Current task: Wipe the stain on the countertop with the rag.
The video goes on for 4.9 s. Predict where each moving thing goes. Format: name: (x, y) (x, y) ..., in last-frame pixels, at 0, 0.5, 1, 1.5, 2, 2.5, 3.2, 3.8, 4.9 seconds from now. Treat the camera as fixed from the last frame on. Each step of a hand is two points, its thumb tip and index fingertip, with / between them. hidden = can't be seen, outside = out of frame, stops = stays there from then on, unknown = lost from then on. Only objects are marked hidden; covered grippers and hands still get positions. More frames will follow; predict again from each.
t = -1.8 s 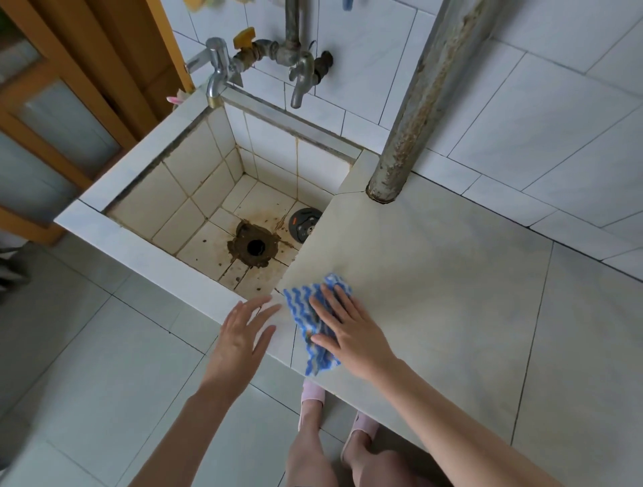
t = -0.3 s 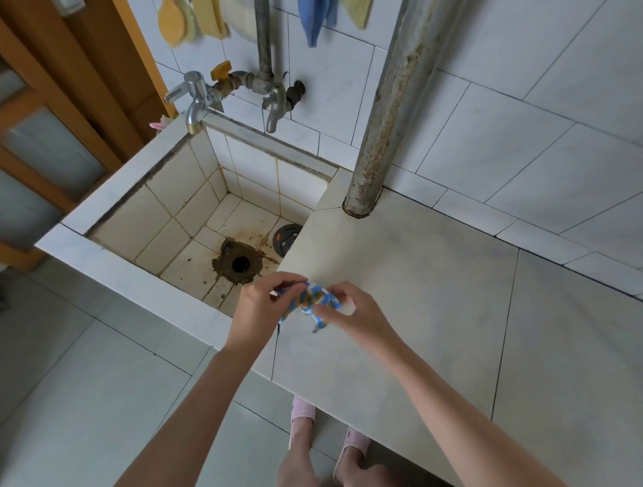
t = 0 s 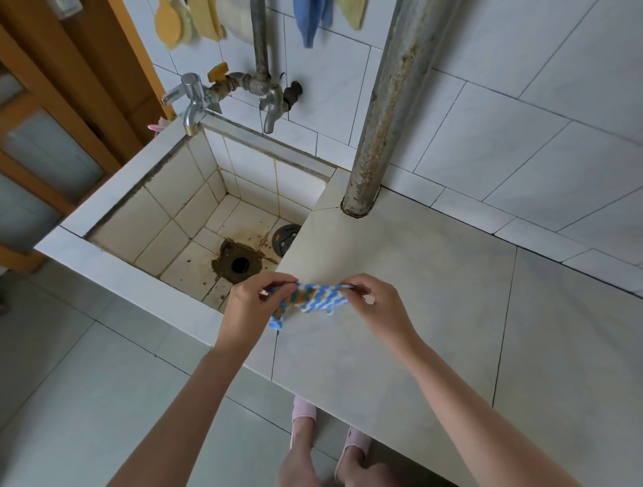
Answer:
blue and white striped rag: (311, 299) (316, 303) (314, 308) (311, 316) (287, 320) (289, 290) (274, 329) (268, 313) (333, 271)
left hand: (292, 287)/(299, 281) (302, 282)/(305, 280) (295, 320)/(298, 314) (300, 337)/(309, 329) (214, 322)/(187, 299) stops
right hand: (347, 292)/(338, 290) (351, 276)/(346, 275) (345, 329)/(332, 318) (324, 301)/(323, 296) (269, 318)/(290, 293) (271, 295)/(283, 266) (258, 339)/(260, 307) (250, 319)/(259, 289) (319, 279)/(324, 258)

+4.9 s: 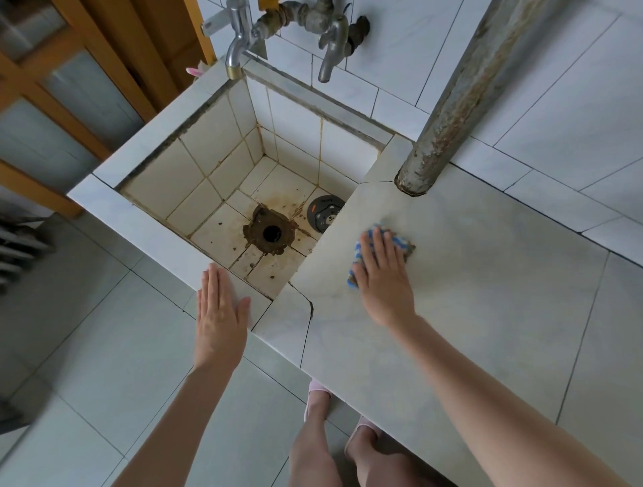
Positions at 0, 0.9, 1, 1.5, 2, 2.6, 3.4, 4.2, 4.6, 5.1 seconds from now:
blue and white striped rag: (379, 256) (290, 311) (278, 315) (398, 250) (360, 227) (368, 168) (376, 162) (339, 309) (425, 239) (332, 334)
left hand: (247, 295)/(218, 266) (246, 295)/(217, 266) (246, 296)/(217, 266) (269, 294)/(228, 266) (291, 303)/(249, 275) (290, 302)/(249, 274) (290, 303)/(249, 275) (282, 305)/(251, 277) (279, 307)/(248, 276) (280, 310)/(247, 280)
right hand: (361, 263)/(369, 239) (275, 323)/(277, 292) (262, 337)/(263, 304) (383, 258)/(387, 247) (347, 243)/(349, 235) (352, 167)/(383, 148) (355, 162)/(384, 143) (330, 317)/(328, 284) (411, 238)/(427, 227) (318, 344)/(324, 308)

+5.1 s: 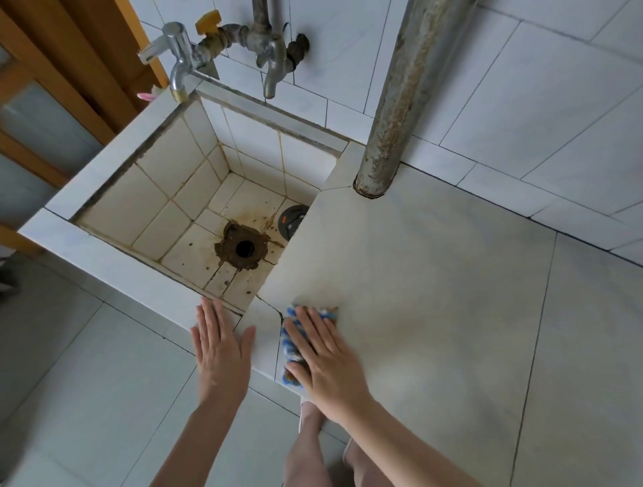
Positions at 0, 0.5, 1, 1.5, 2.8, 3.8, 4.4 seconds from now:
blue and white striped rag: (303, 341) (394, 312) (341, 361) (407, 388) (336, 327) (332, 295) (494, 293)
left hand: (250, 324)/(214, 298) (255, 330)/(221, 303) (259, 334)/(226, 306) (285, 353)/(274, 315) (298, 327)/(288, 292) (310, 322)/(287, 284) (330, 307)/(310, 269)
right hand: (290, 353)/(294, 316) (385, 317)/(390, 300) (328, 367)/(336, 334) (389, 399)/(393, 381) (319, 339)/(330, 307) (326, 301)/(323, 278) (468, 295)/(480, 294)

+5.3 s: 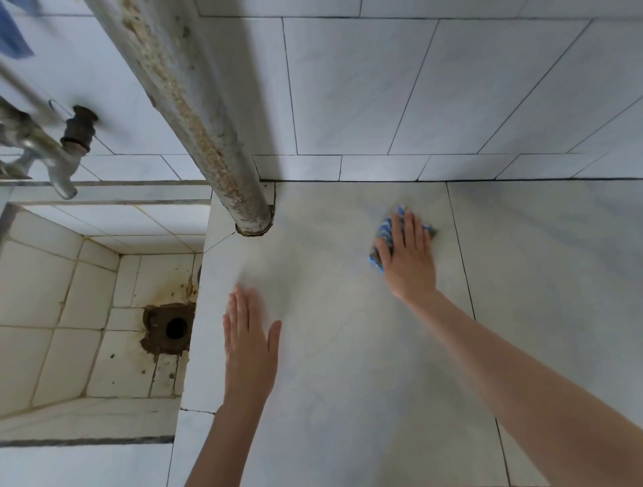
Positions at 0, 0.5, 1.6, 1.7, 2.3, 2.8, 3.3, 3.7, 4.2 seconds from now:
blue and white striped rag: (399, 239) (312, 215) (366, 205) (369, 206) (417, 203) (368, 240) (508, 250) (436, 280) (541, 301)
left hand: (279, 316)/(248, 288) (282, 318)/(251, 289) (302, 287)/(271, 261) (308, 286)/(281, 262) (312, 286)/(282, 265) (316, 290)/(286, 270) (350, 304)/(319, 279) (353, 307)/(321, 282) (348, 317)/(324, 288)
right hand: (382, 242)/(391, 232) (306, 226)/(301, 211) (351, 213)/(369, 189) (355, 216)/(367, 199) (402, 216)/(404, 203) (360, 250)/(360, 233) (514, 254)/(511, 245) (429, 288)/(428, 264) (530, 309)/(532, 292)

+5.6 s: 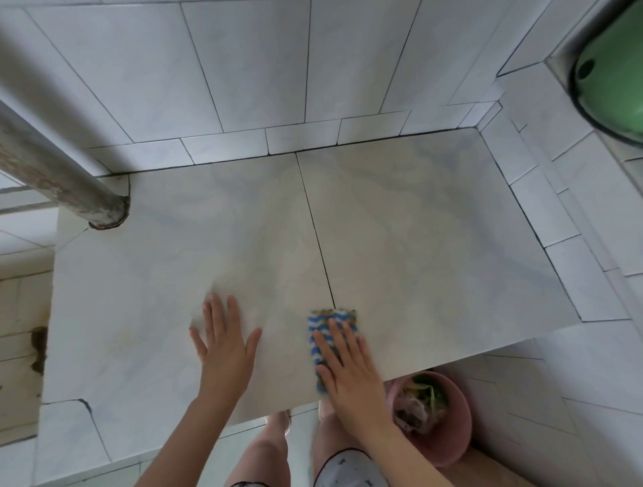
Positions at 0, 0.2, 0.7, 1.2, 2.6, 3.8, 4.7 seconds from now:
blue and white striped rag: (332, 344) (406, 329) (337, 287) (442, 247) (324, 178) (351, 160) (475, 157)
left hand: (255, 327)/(228, 296) (270, 328)/(237, 298) (284, 309)/(248, 283) (302, 273)/(264, 248) (324, 231)/(288, 205) (338, 219)/(311, 196) (340, 218)/(313, 191)
right hand: (324, 359)/(322, 327) (396, 344)/(399, 322) (324, 300)/(327, 271) (425, 260)/(430, 252) (315, 189)/(312, 166) (349, 166)/(341, 153) (463, 168)/(470, 156)

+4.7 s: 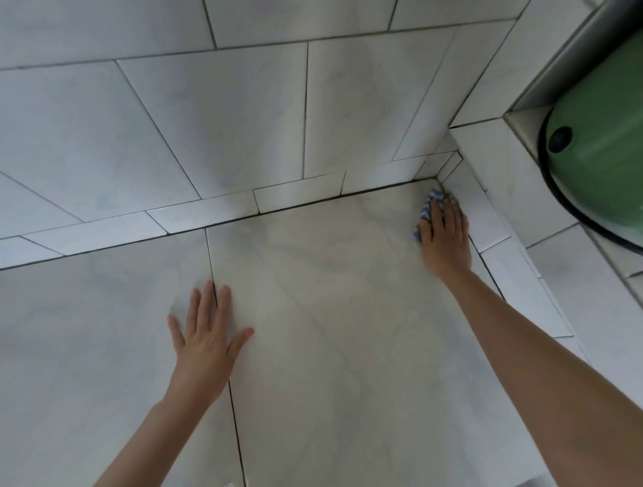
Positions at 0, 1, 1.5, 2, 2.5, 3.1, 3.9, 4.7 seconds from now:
blue and white striped rag: (437, 215) (430, 319) (443, 365) (485, 401) (468, 449) (517, 442) (362, 410) (278, 400)
left hand: (254, 323)/(221, 283) (269, 398)/(242, 343) (276, 417)/(250, 357) (292, 445)/(261, 381) (291, 445)/(265, 389) (290, 445)/(264, 390) (256, 412)/(238, 363) (216, 391)/(195, 344)
right hand: (422, 230)/(432, 211) (419, 330)/(418, 313) (431, 376)/(436, 347) (475, 411)/(476, 377) (451, 466)/(460, 427) (501, 465)/(499, 437) (346, 433)/(354, 388) (274, 428)/(268, 384)

